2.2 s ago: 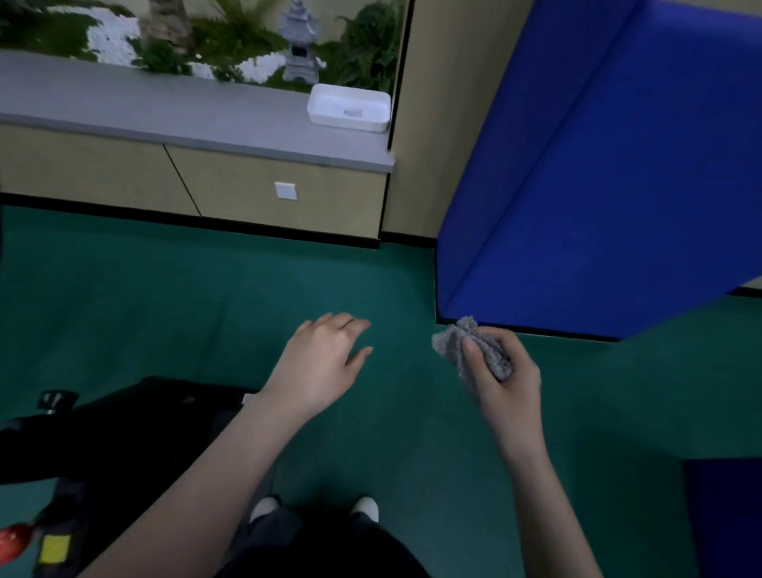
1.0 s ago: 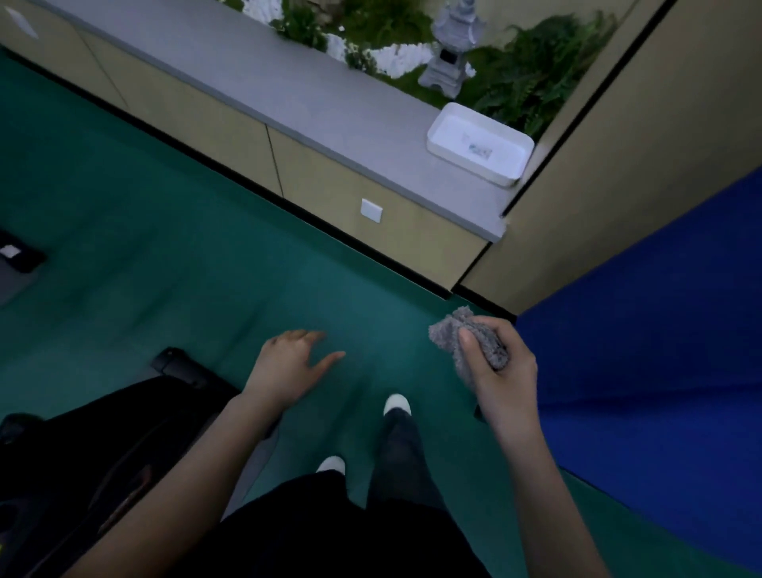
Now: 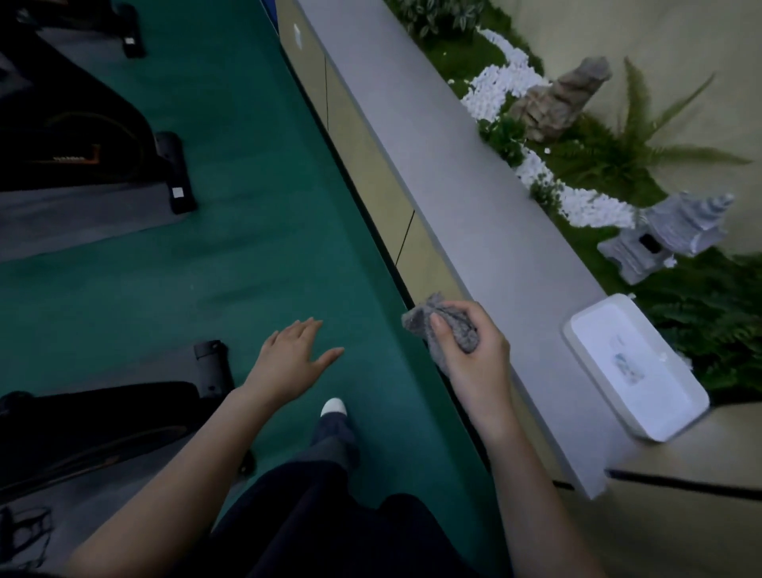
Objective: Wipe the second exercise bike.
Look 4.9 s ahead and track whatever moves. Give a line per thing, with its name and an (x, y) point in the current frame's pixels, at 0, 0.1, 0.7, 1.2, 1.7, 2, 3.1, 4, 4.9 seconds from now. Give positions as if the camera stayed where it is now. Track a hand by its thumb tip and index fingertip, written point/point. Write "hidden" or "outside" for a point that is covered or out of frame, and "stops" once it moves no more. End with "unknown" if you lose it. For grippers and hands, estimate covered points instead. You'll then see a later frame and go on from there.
grey cleaning cloth: (438, 327) (432, 286) (315, 155) (294, 73) (177, 36) (98, 25) outside outside outside
left hand: (339, 347)/(318, 316) (337, 318)/(317, 290) (251, 235)/(220, 227) (237, 148)/(205, 151) (152, 126)/(124, 140) (82, 117)/(61, 138) outside outside outside
right hand: (432, 317)/(432, 309) (429, 278)/(431, 272) (307, 150)/(307, 147) (287, 69)/(286, 69) (171, 36)/(170, 32) (92, 26)/(89, 23) outside outside outside

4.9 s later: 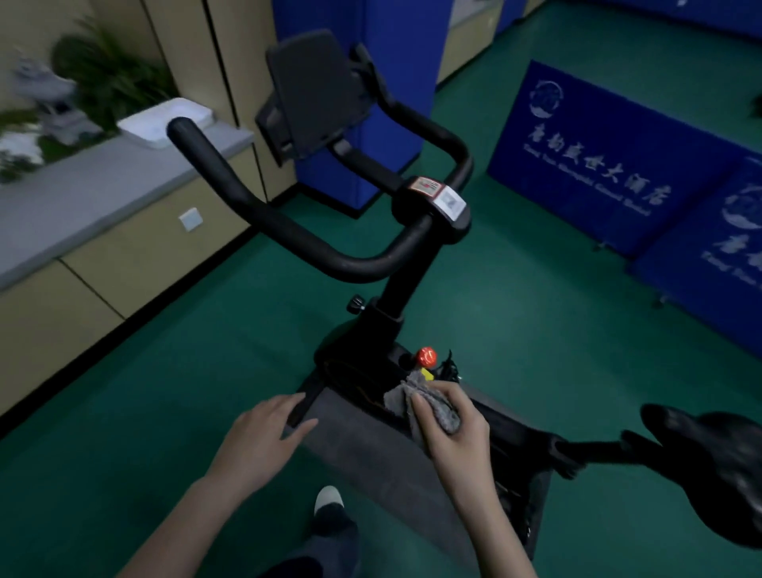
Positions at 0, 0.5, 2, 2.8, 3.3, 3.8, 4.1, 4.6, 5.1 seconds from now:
grey cleaning cloth: (425, 403) (373, 256) (222, 150) (229, 160) (204, 129) (246, 172) (251, 171) (155, 146) (186, 174)
left hand: (316, 415)/(305, 385) (262, 331)/(248, 313) (216, 177)/(186, 154) (218, 192)/(198, 168) (215, 187)/(195, 167) (213, 187)/(194, 163) (210, 187)/(195, 165) (223, 190)/(214, 183) (237, 199)/(231, 196)
right hand: (413, 397)/(415, 397) (364, 252)/(364, 244) (212, 146)/(219, 149) (224, 155)/(215, 146) (207, 119)/(187, 118) (236, 166)/(225, 169) (244, 174)/(241, 169) (152, 156)/(151, 154) (195, 182)/(195, 191)

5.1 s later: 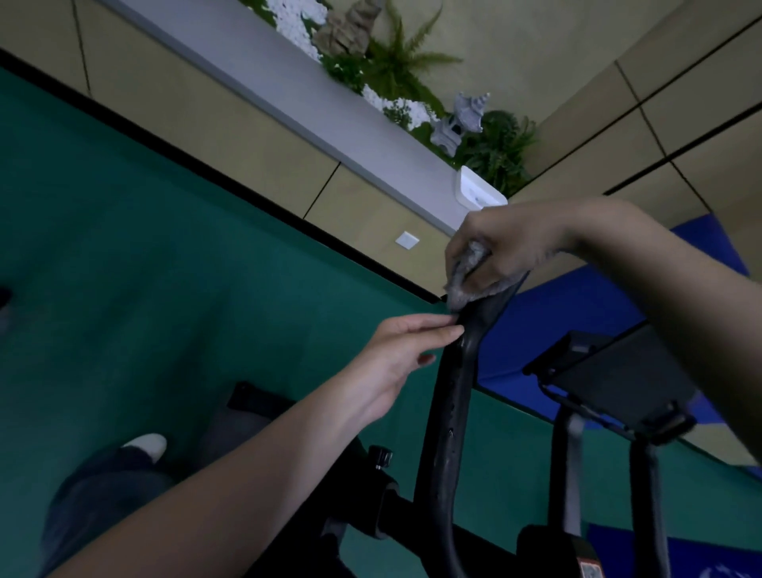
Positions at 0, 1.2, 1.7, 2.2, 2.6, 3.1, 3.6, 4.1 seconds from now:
grey cleaning cloth: (468, 274) (529, 291) (495, 378) (474, 390) (459, 367) (464, 346) (462, 380) (452, 427)
left hand: (463, 332)/(462, 321) (455, 294)/(468, 286) (496, 312)/(502, 303) (509, 315)/(503, 307) (513, 308)/(502, 306) stops
right hand: (463, 285)/(453, 287) (534, 277)/(532, 281) (493, 359)/(489, 354) (466, 379)/(484, 380) (455, 371)/(480, 367) (477, 330)/(483, 346) (478, 378)/(485, 380) (462, 421)/(471, 425)

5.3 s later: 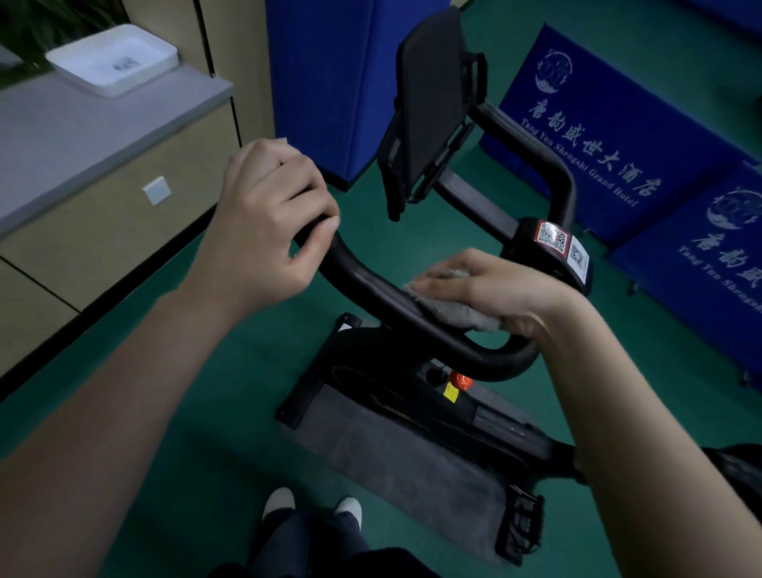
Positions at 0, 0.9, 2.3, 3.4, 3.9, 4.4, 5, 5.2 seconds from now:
grey cleaning cloth: (450, 306) (460, 353) (388, 364) (416, 380) (513, 411) (525, 344) (488, 317) (479, 315)
left hand: (327, 203)/(322, 212) (326, 197)/(318, 210) (325, 192)/(319, 203) (405, 284)/(393, 277) (405, 283)/(393, 277) (405, 283)/(392, 280) stops
right hand: (409, 282)/(403, 297) (460, 347)/(469, 329) (385, 344)/(396, 341) (422, 362)/(429, 383) (513, 386)/(532, 387) (511, 333)/(519, 321) (460, 323)/(460, 322) (446, 320)/(448, 323)

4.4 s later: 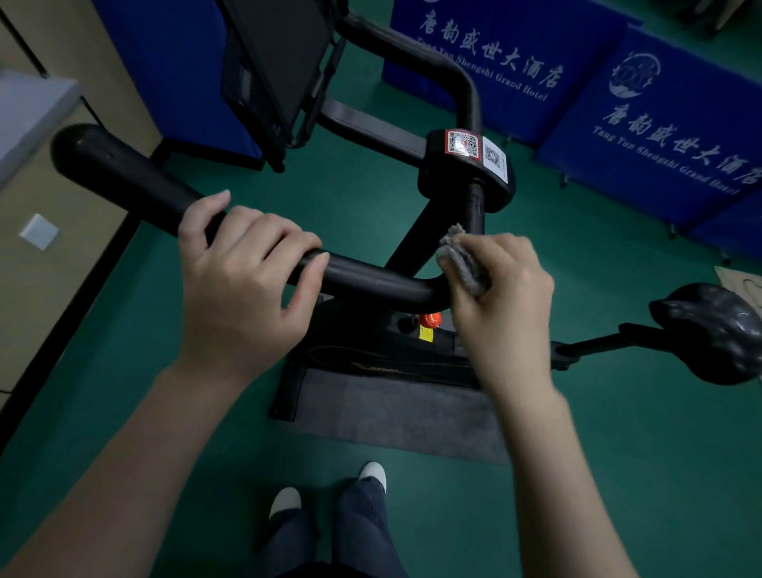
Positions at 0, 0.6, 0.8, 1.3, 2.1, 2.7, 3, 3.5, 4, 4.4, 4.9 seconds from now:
grey cleaning cloth: (462, 262) (419, 247) (409, 248) (469, 286) (479, 301) (456, 318) (444, 322) (497, 272) (484, 252) (472, 216) (436, 224)
left hand: (315, 240)/(303, 241) (309, 238)/(302, 243) (313, 239)/(302, 244) (389, 256)/(372, 257) (386, 253)/(370, 262) (385, 251)/(371, 261) (387, 251)/(371, 260) (446, 263)/(422, 267) (436, 259)/(418, 282) (436, 259)/(421, 285) (438, 260)/(424, 283)
right hand: (446, 256)/(450, 241) (392, 263)/(393, 263) (378, 265)/(381, 267) (457, 281)/(459, 268) (484, 296)/(495, 278) (469, 301)/(465, 291) (449, 302)/(447, 283) (492, 269)/(500, 254) (476, 252)/(477, 235) (470, 222)/(451, 213) (435, 243)/(427, 247)

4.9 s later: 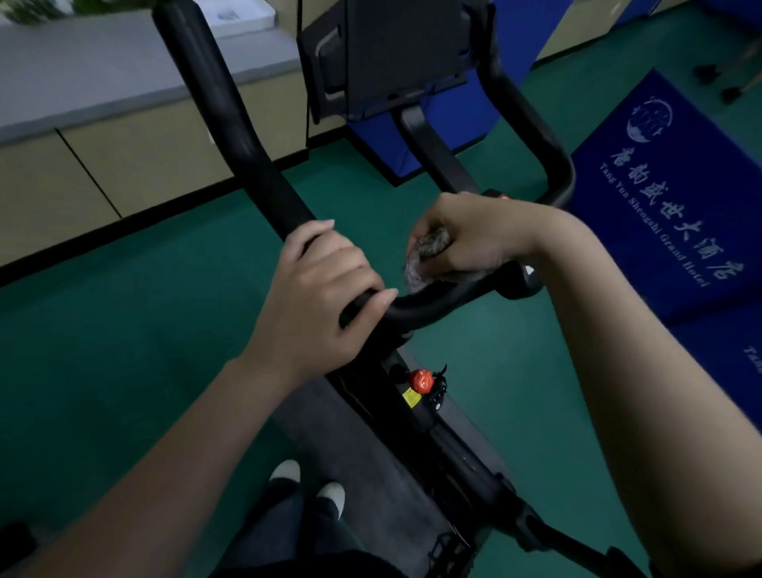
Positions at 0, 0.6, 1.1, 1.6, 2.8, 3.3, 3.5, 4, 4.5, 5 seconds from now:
grey cleaning cloth: (425, 255) (444, 250) (492, 282) (494, 290) (432, 348) (440, 242) (414, 270) (436, 259) (507, 267) (452, 358)
left hand: (389, 273)/(372, 291) (388, 274)/(370, 290) (387, 272)/(371, 290) (387, 271)/(367, 293) (383, 271)/(367, 292) (381, 264)/(366, 269) (360, 249)/(349, 257) (361, 251)/(349, 263) (428, 280)/(406, 272) (365, 433)/(336, 420)
right hand: (414, 270)/(405, 270) (440, 256)/(426, 253) (485, 282)/(491, 263) (495, 283)/(507, 270) (420, 346)/(426, 325) (477, 254)/(437, 231) (439, 269)/(393, 258) (465, 266)/(422, 248) (508, 284)/(505, 244) (453, 366)/(455, 349)

